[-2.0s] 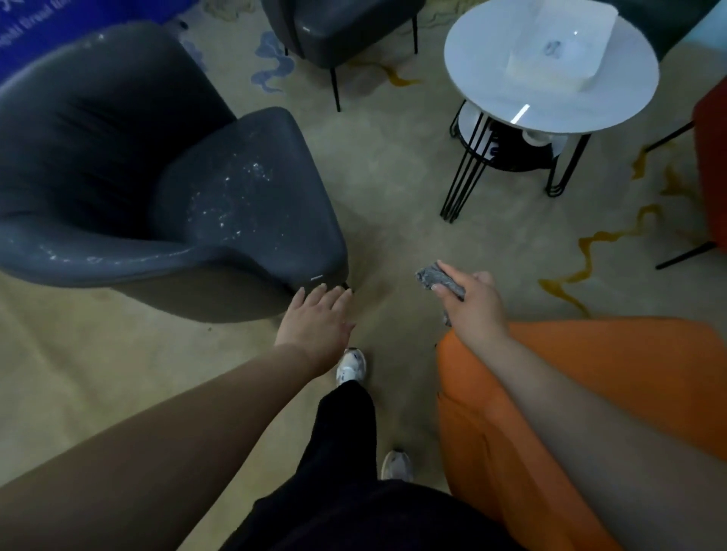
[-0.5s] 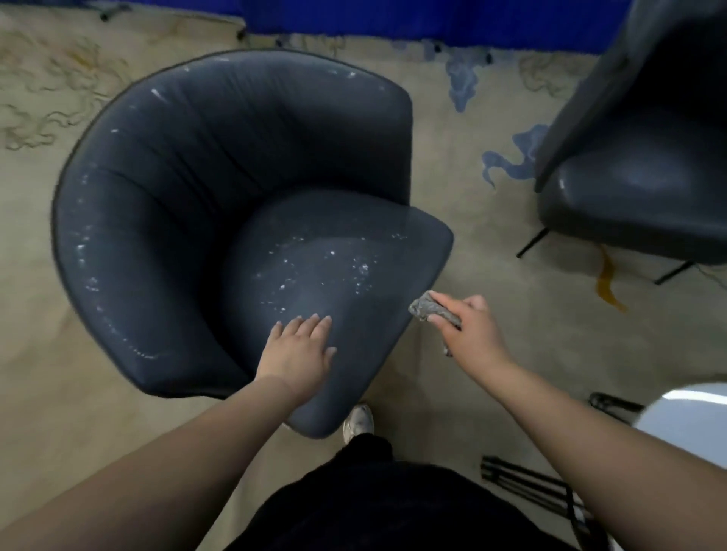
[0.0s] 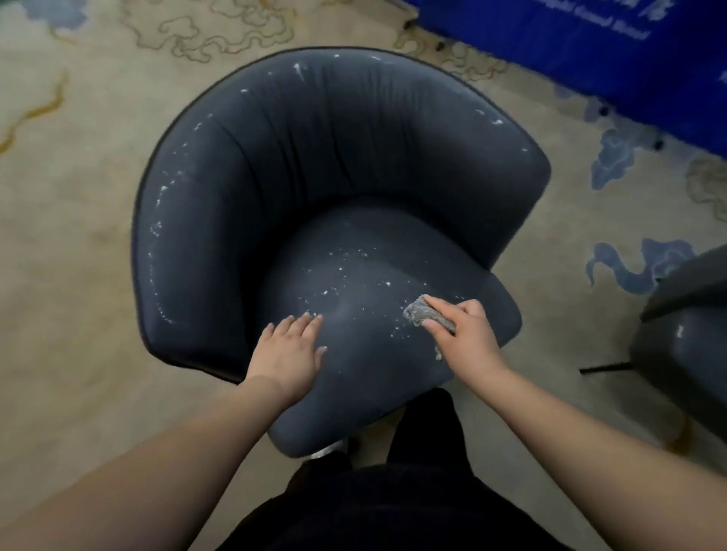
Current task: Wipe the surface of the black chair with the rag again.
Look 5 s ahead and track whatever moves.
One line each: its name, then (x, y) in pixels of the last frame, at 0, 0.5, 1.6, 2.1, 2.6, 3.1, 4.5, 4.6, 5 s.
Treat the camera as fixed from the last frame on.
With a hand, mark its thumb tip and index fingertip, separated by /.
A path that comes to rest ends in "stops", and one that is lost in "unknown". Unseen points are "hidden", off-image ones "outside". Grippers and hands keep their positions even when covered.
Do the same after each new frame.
grey rag: (423, 314) (390, 304) (299, 345) (282, 349) (289, 366) (325, 370) (357, 309) (352, 320) (338, 317)
left hand: (324, 341)/(318, 308) (314, 371)/(288, 350) (314, 386)/(270, 370) (314, 387)/(269, 372) (313, 388)/(277, 378) (318, 393)/(295, 376) (331, 359)/(307, 345) (330, 356)/(307, 342) (322, 351)/(298, 337)
right hand: (428, 316)/(428, 292) (398, 304)/(383, 287) (308, 345)/(294, 332) (289, 348)/(276, 337) (299, 367)/(285, 361) (332, 372)/(319, 365) (362, 312)/(356, 297) (357, 328)/(348, 313) (345, 324)/(335, 309)

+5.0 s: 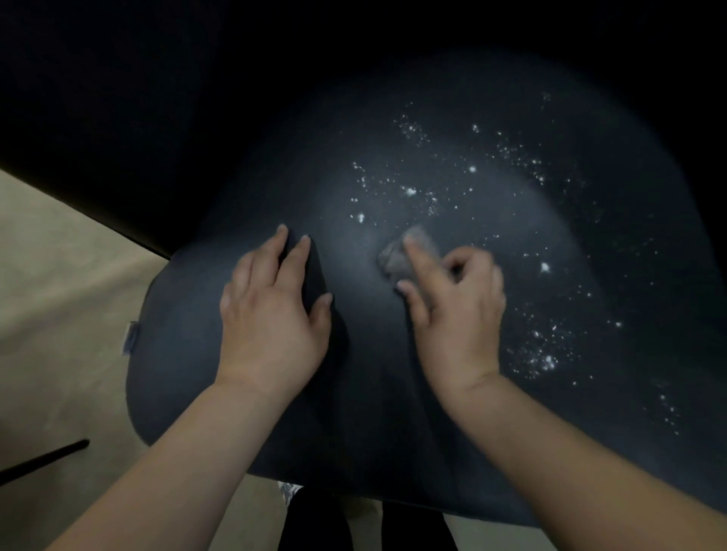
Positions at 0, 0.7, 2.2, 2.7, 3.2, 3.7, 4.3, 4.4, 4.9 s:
grey rag: (403, 256) (356, 166) (383, 204) (407, 155) (450, 147) (471, 142) (395, 175) (397, 211) (425, 227)
left hand: (327, 296)/(301, 236) (321, 255)/(297, 199) (345, 207)/(319, 149) (379, 190)/(349, 129) (381, 201)/(355, 142) (388, 204)/(363, 144) (362, 206)/(337, 145) (354, 210)/(328, 150) (345, 233)/(320, 175)
right hand: (406, 279)/(408, 236) (367, 167)/(359, 134) (389, 222)/(371, 191) (421, 166)/(410, 133) (463, 159)/(454, 125) (480, 155)/(479, 117) (398, 200)/(396, 155) (402, 237)/(391, 199) (434, 243)/(422, 209)

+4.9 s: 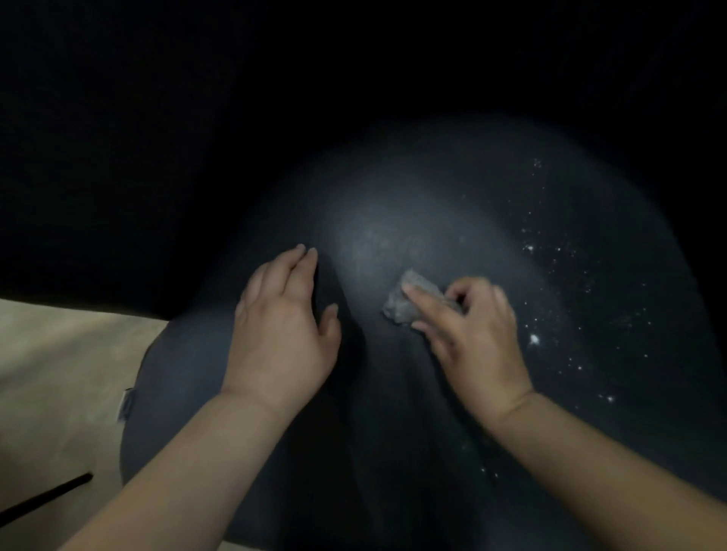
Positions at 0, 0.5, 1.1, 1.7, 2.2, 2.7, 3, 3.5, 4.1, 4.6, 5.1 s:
grey rag: (411, 300) (474, 275) (518, 204) (526, 205) (531, 181) (484, 177) (454, 221) (513, 252) (520, 289) (476, 305) (459, 345)
left hand: (332, 307)/(308, 248) (417, 300)/(397, 233) (427, 258)/(410, 197) (441, 237)/(422, 182) (440, 241)/(421, 182) (406, 259)/(395, 196) (404, 273)/(394, 208) (443, 294)/(439, 230) (432, 323)/(427, 259) (403, 353)/(400, 286) (404, 380)/(404, 313)
right hand: (420, 316)/(408, 282) (488, 291)/(484, 253) (516, 221)/(527, 185) (526, 222)/(533, 186) (536, 193)/(540, 158) (486, 189)/(493, 156) (460, 238)/(458, 206) (519, 267)/(520, 235) (510, 311)/(526, 278) (469, 328)/(482, 296) (456, 368)/(466, 333)

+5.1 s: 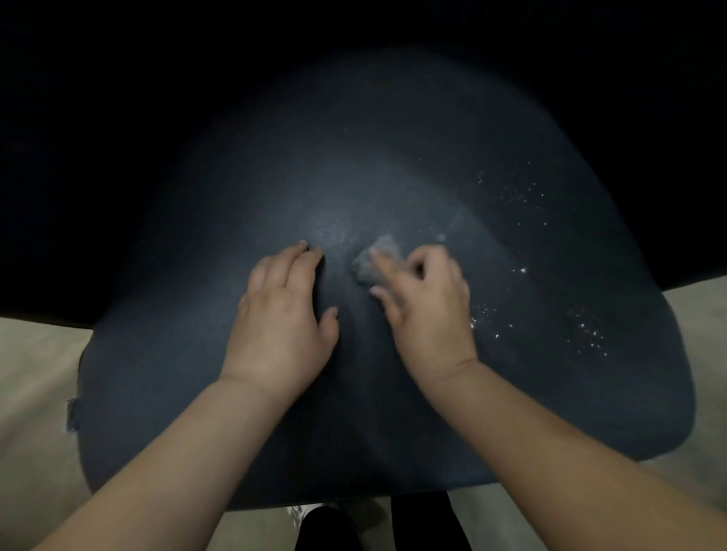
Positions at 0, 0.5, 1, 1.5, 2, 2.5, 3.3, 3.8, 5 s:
grey rag: (375, 262) (447, 261) (415, 286) (437, 223) (432, 210) (434, 189) (432, 178) (337, 210) (443, 155)
left hand: (332, 309)/(315, 248) (333, 326)/(314, 265) (333, 322)/(314, 260) (333, 306)/(314, 247) (334, 294)/(315, 238) (337, 265)/(319, 212) (331, 253)/(315, 203) (302, 249)/(282, 201) (341, 235)/(325, 187)
right hand: (380, 286)/(376, 249) (437, 280)/(463, 235) (414, 304)/(426, 261) (452, 223)/(462, 190) (426, 240)/(449, 192) (422, 205)/(435, 164) (439, 201)/(438, 155) (351, 233)/(340, 180) (447, 177)/(443, 133)

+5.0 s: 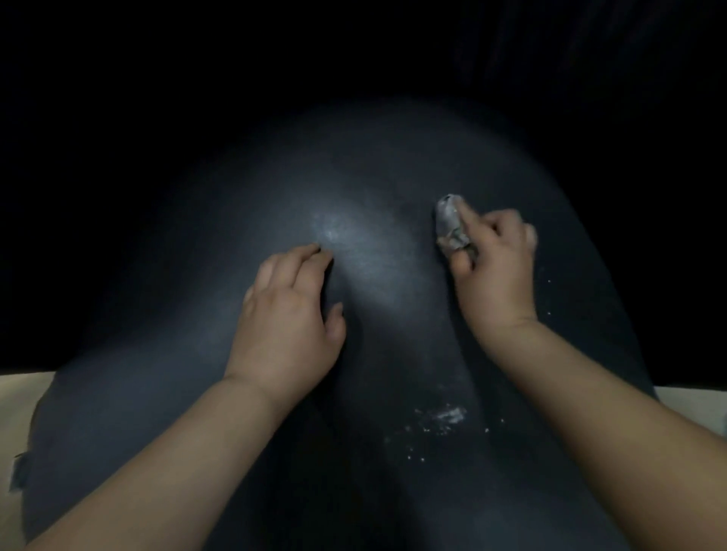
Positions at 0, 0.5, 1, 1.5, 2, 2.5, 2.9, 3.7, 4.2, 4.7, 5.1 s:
grey rag: (451, 225) (496, 249) (466, 273) (442, 283) (356, 292) (337, 312) (401, 371) (344, 427) (366, 457) (388, 454) (514, 442)
left hand: (335, 305)/(323, 250) (407, 293)/(402, 240) (417, 297)/(414, 244) (395, 300)/(390, 249) (284, 311)/(265, 259) (257, 347)/(241, 293) (311, 383)/(307, 325) (303, 426)/(309, 367) (322, 444)/(331, 384) (326, 435)/(338, 378) (398, 436)/(412, 382)
right hand: (453, 248)/(453, 203) (506, 273)/(504, 225) (478, 295)/(477, 242) (445, 300)/(442, 253) (364, 318)/(353, 265) (355, 332)/(329, 283) (415, 387)/(403, 338) (352, 451)/(361, 390) (376, 477)/(381, 421) (402, 474)/(403, 419) (516, 463)/(538, 421)

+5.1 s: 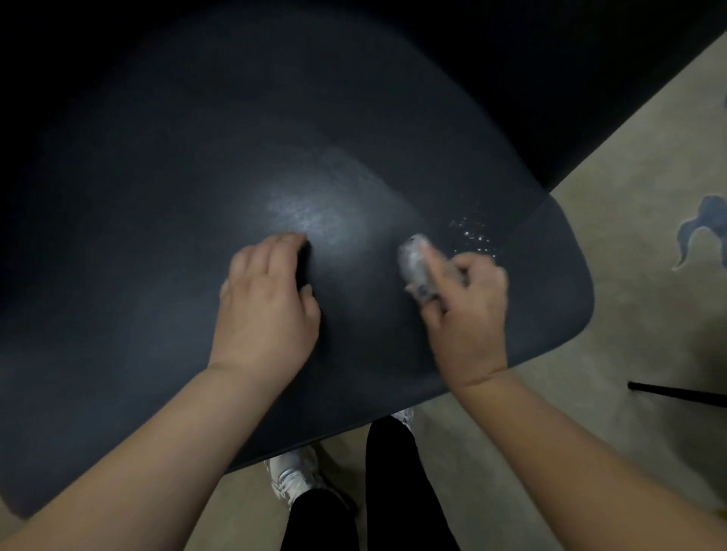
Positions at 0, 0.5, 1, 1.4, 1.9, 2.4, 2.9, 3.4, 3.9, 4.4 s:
grey rag: (418, 268) (491, 190) (478, 167) (446, 160) (397, 138) (248, 155) (132, 174) (217, 270) (20, 197) hidden
left hand: (302, 290)/(298, 239) (339, 240)/(337, 191) (338, 229)/(339, 179) (311, 245)/(308, 198) (222, 270)/(211, 225) (134, 309)/(113, 265) (92, 341)/(62, 297) (92, 382)/(70, 337) outside unknown
right hand: (429, 288)/(428, 238) (491, 205)/(511, 163) (486, 185)/(499, 142) (460, 179)/(463, 134) (413, 146)/(415, 110) (270, 177)/(250, 124) (161, 185)/(124, 141) (246, 277)/(192, 248) (9, 223)/outside unknown

